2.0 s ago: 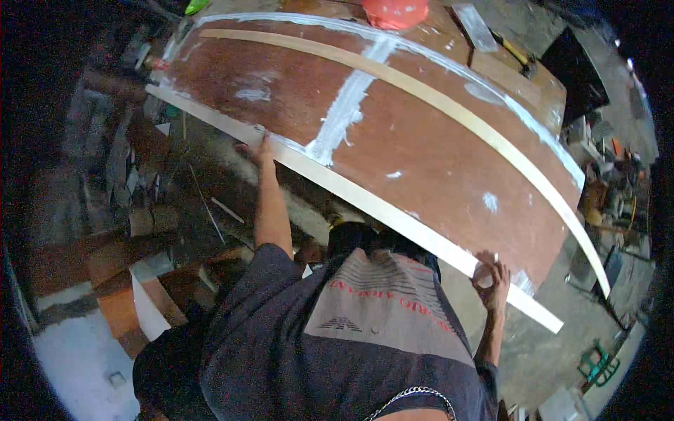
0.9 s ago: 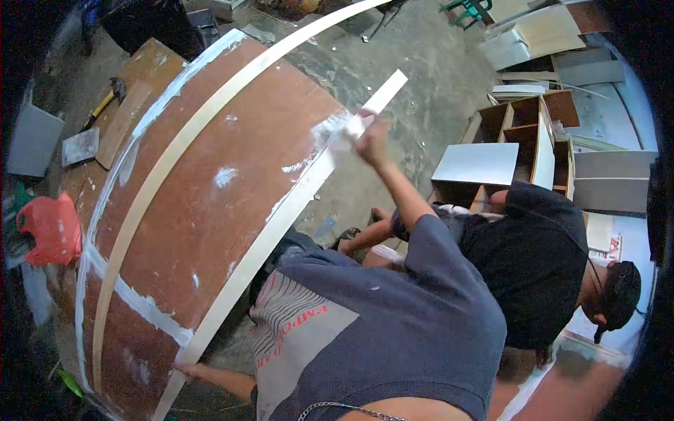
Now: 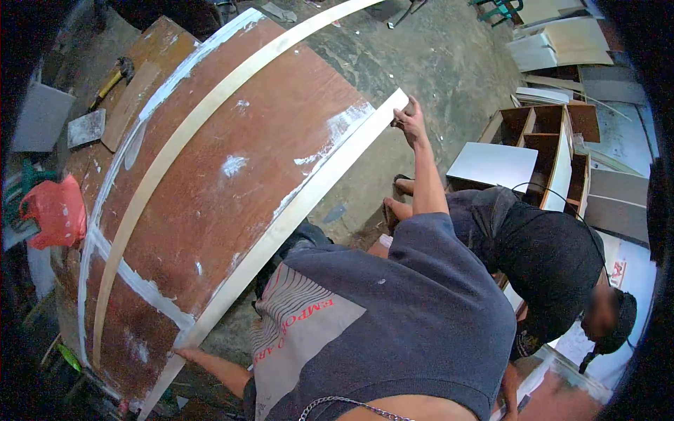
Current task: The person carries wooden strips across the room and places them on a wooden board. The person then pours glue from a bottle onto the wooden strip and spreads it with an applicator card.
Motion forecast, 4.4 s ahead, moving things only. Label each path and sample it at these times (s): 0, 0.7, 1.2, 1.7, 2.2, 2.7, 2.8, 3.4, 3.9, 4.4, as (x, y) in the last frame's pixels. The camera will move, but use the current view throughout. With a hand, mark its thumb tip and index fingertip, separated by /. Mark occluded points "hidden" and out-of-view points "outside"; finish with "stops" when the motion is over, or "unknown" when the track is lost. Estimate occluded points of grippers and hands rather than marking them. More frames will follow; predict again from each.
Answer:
wide pale wooden strip: (258, 257) (248, 264) (222, 321) (178, 333) (163, 370) stops
plastic glue bottle with red label: (123, 405) (123, 405) (123, 405) (123, 405) (123, 405) (123, 405) (126, 400) outside outside (192, 361)
square white applicator card: hidden hidden hidden outside outside outside (118, 418) outside outside (284, 412)
left hand: (166, 325)/(167, 335) (171, 328)/(174, 335) (191, 330)/(201, 341) (178, 344)/(181, 350) (194, 365)/(190, 359) (137, 406)/(131, 405) (130, 393)/(122, 390) outside/(136, 416) outside/(181, 412) (194, 359)/(202, 342)
right hand: (394, 110)/(406, 98) (386, 110)/(389, 102) (408, 102)/(413, 96) (294, 126)/(317, 104) (119, 329)/(107, 320) (131, 395)/(122, 394) (133, 395)/(127, 394) (139, 417)/(132, 405) (199, 417)/(196, 415) (292, 382)/(294, 377)

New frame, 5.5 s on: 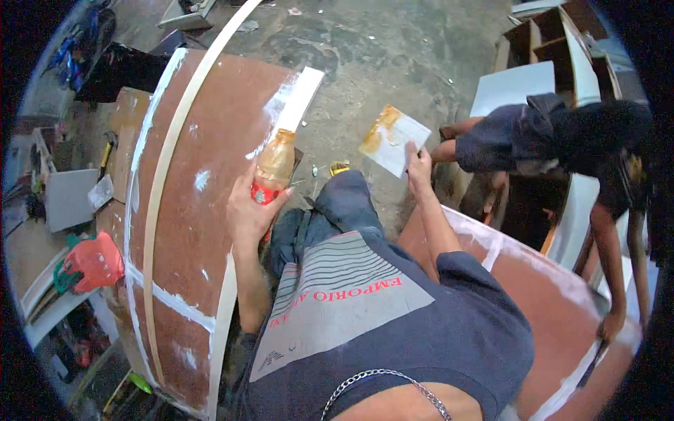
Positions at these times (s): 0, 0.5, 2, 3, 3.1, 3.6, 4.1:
plastic glue bottle with red label: (274, 168) (279, 137) (279, 106) (277, 115) (278, 116) (278, 120) (272, 147)
square white applicator card: (395, 140) (395, 122) (397, 122) (394, 123) (394, 123) (392, 123) (383, 124)
left hand: (289, 196)/(256, 162) (284, 174)/(250, 141) (265, 149)/(243, 106) (269, 160)/(244, 117) (269, 159)/(244, 117) (271, 165)/(245, 123) (267, 190)/(243, 152)
right hand: (410, 143)/(405, 141) (404, 131)/(400, 131) (401, 133)/(397, 135) (399, 134)/(396, 137) (399, 134)/(396, 137) (398, 132)/(394, 136) (393, 130)/(390, 132)

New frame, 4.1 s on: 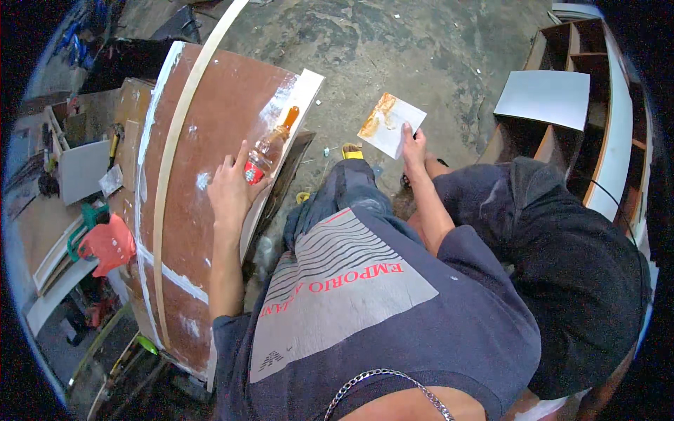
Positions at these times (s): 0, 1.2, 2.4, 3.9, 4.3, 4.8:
plastic glue bottle with red label: (266, 155) (212, 302) (204, 357) (179, 340) stops
square white applicator card: (392, 125) (333, 274) (239, 329) (281, 309) (331, 262) (360, 132)
left hand: (266, 183)/(244, 144) (223, 287)/(202, 267) (220, 344)/(206, 335) (214, 309)/(196, 309) (245, 265)/(231, 260) (302, 166)/(272, 137)
right hand: (406, 125)/(404, 125) (348, 286)/(346, 273) (252, 336)/(246, 331) (286, 320)/(288, 307) (329, 281)/(328, 261) (383, 145)/(368, 131)

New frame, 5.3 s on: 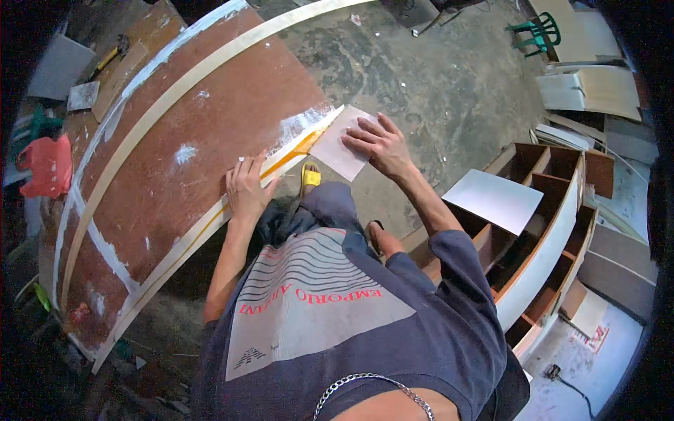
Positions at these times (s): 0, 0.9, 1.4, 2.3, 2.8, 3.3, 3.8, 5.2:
wide pale wooden strip: (200, 232) (199, 239) (202, 236) (207, 233) (214, 231) (216, 230) (215, 238) (207, 234)
square white applicator card: (344, 142) (361, 135) (344, 141) (356, 161) (356, 129) (372, 167) (369, 153) (344, 153)
left hand: (277, 182)/(265, 152) (276, 186)/(265, 165) (279, 185)/(266, 165) (282, 186)/(270, 164) (288, 184)/(277, 162) (292, 182)/(280, 160) stops
right hand: (364, 149)/(345, 139) (373, 143)/(359, 131) (361, 146)/(347, 133) (371, 164)/(359, 152) (380, 136)/(365, 124) (392, 158)/(380, 158) (390, 161)/(375, 150) (366, 156)/(350, 147)

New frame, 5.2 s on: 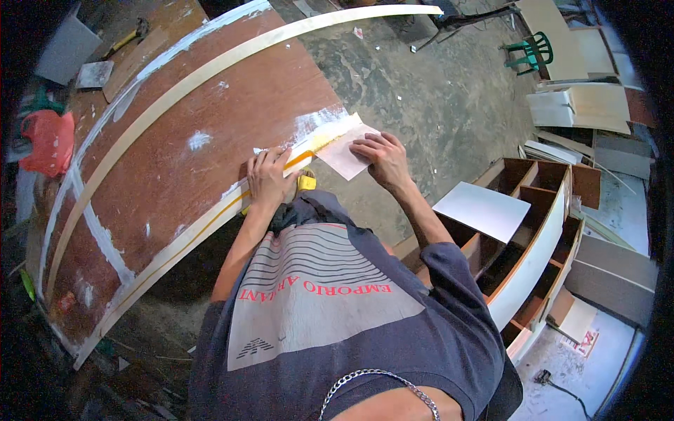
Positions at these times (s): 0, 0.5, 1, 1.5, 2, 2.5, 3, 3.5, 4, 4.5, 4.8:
wide pale wooden strip: (205, 226) (202, 216) (194, 198) (193, 193) (190, 205) (206, 219) (209, 226) (212, 230) (211, 233) (206, 236) (204, 238)
square white applicator card: (349, 151) (346, 151) (335, 151) (335, 134) (332, 130) (341, 130) (341, 148) (366, 127) (370, 129) (342, 169) (348, 174)
left hand: (298, 173)/(290, 151) (291, 165)/(283, 143) (271, 150)/(261, 129) (272, 149)/(261, 128) (278, 154)/(271, 131) (288, 174)/(284, 146) (288, 183)/(280, 155) (291, 183)/(284, 160) (295, 185)/(288, 165) unknown
right hand: (369, 154)/(355, 144) (363, 160)/(355, 149) (329, 165)/(334, 156) (328, 147)/(334, 138) (336, 155)/(337, 142) (370, 145)/(355, 131) (360, 155)/(348, 144) (395, 147)/(384, 131) (393, 146)/(383, 132) (375, 174)/(358, 164) (368, 181)/(358, 173)

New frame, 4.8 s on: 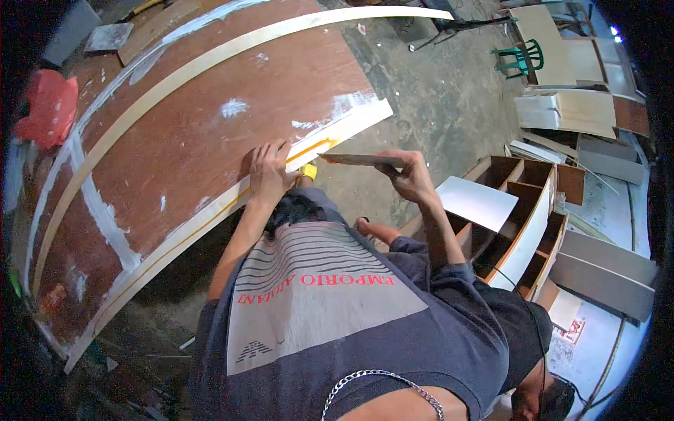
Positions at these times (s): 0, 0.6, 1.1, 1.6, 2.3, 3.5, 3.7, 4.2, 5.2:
wide pale wooden strip: (204, 221) (168, 255) (183, 241) (169, 254) (168, 250) (160, 248) (179, 235) (189, 225) (209, 225)
square white applicator card: (360, 160) (287, 196) (249, 217) (193, 258) (157, 279) (303, 201) (352, 145) (338, 136) (365, 110)
left hand: (297, 174)/(290, 143) (225, 233)/(200, 203) (188, 252)/(160, 232) (173, 265)/(148, 244) (145, 281)/(120, 267) (216, 214)/(196, 171) (245, 201)/(237, 164) (253, 194)/(247, 170) (267, 198)/(261, 175)
right hand: (379, 168)/(371, 159) (314, 202)/(295, 188) (271, 226)/(249, 210) (207, 267)/(199, 256) (164, 294)/(157, 283) (324, 214)/(308, 200) (376, 164)/(362, 146) (370, 151)/(358, 136) (392, 101)/(374, 99)

